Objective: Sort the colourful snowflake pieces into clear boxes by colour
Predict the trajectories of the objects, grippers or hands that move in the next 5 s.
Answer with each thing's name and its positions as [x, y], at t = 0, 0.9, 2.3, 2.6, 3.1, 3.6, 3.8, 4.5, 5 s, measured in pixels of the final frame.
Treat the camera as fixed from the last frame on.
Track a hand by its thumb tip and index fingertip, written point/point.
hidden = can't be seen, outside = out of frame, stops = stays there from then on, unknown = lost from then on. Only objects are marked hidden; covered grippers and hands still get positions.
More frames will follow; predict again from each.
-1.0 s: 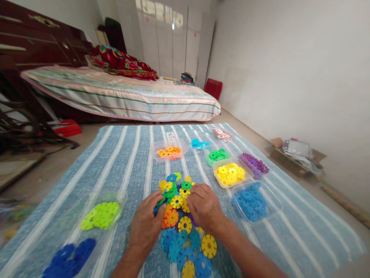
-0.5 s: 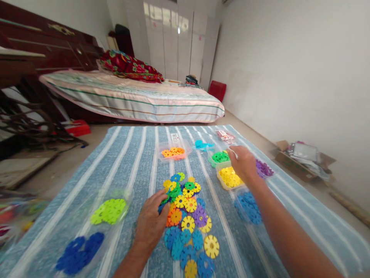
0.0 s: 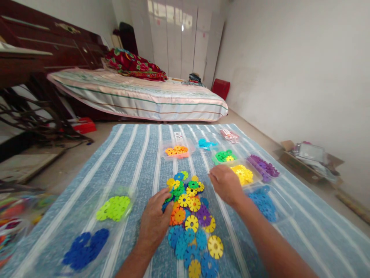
purple snowflake piece: [203, 217] [203, 217] [226, 197] [270, 159] hidden hidden hidden hidden hidden
purple snowflake piece: hidden hidden hidden hidden hidden [199, 212] [199, 212] [200, 211] [244, 172]
right hand: [211, 174]/[212, 179] [229, 158]/[231, 155] [228, 193]/[228, 198] [273, 156]/[272, 162] [195, 210]/[196, 205] [204, 202]/[198, 204] [228, 183]/[223, 183] [202, 215]/[200, 211] [249, 171]/[245, 173]

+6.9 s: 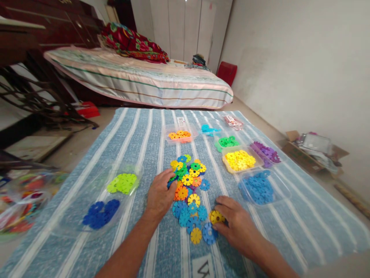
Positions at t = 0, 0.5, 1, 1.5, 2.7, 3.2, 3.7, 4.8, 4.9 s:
large yellow snowflake piece: [217, 218] [245, 164] hidden hidden hidden hidden hidden hidden hidden
yellow snowflake piece: [196, 236] [196, 236] [196, 236] [196, 236] [196, 236] [196, 236] [196, 236] [198, 244] [199, 243]
light blue snowflake piece: hidden hidden hidden [203, 211] [209, 149] hidden hidden hidden hidden
right hand: [218, 223]/[214, 217] [240, 175]/[239, 170] [217, 215]/[214, 220] [208, 210]/[205, 200] [203, 149]/[204, 152] [198, 205]/[193, 197] [200, 203]/[199, 206] [197, 229]/[191, 217] [200, 228]/[193, 215]

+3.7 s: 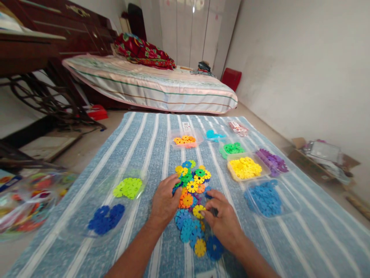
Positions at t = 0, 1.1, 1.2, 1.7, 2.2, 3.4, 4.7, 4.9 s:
yellow snowflake piece: [200, 248] [204, 255] [205, 254] [207, 255] hidden [210, 257] hidden hidden
right hand: [206, 212]/[205, 215] [202, 239]/[196, 226] [205, 238]/[198, 224] [208, 259]/[205, 242] [208, 251]/[206, 253] [212, 262]/[209, 256] [206, 237]/[197, 234] [200, 237]/[194, 241]

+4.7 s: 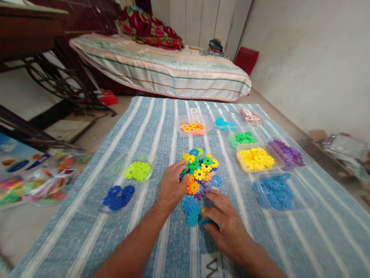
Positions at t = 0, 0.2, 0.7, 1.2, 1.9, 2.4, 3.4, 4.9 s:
light blue snowflake piece: hidden hidden hidden hidden hidden [196, 198] [230, 125] hidden
right hand: [210, 221]/[202, 218] [204, 221]/[198, 224] [196, 220]/[191, 222] [196, 206]/[194, 212] [233, 111]/[231, 117] [200, 198]/[197, 198] [223, 124]/[223, 123] [196, 210]/[190, 208]

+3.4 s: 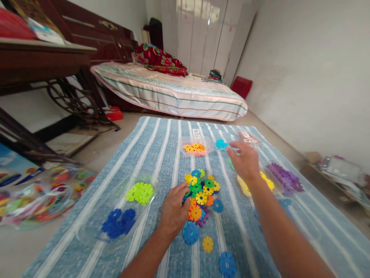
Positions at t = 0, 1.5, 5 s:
pile of mixed snowflake pieces: [199, 201] [199, 201] [222, 214]
left hand: [187, 196]/[190, 191] [189, 194]/[190, 189] [230, 230]/[222, 209]
right hand: [226, 149]/[226, 147] [201, 237]/[195, 235] unknown

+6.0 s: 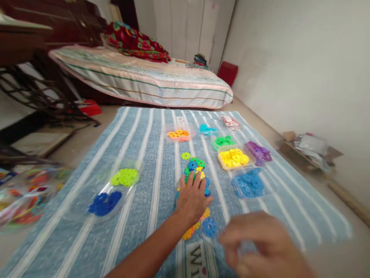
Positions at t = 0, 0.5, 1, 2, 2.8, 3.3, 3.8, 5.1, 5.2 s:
blue snowflake piece: [209, 227] [205, 217] [207, 211] [212, 222] hidden hidden hidden hidden hidden
left hand: [211, 197]/[206, 181] [201, 185]/[196, 172] [198, 183]/[194, 174] [180, 173]/[180, 170] [179, 175]/[182, 173] stops
right hand: [220, 252]/[212, 252] [201, 221]/[205, 214] [202, 217]/[206, 209] [212, 228]/[210, 219] [206, 203]/[203, 197] [189, 192]/[187, 185] [194, 191]/[187, 189] [204, 162]/[201, 160] [193, 175]/[189, 172]

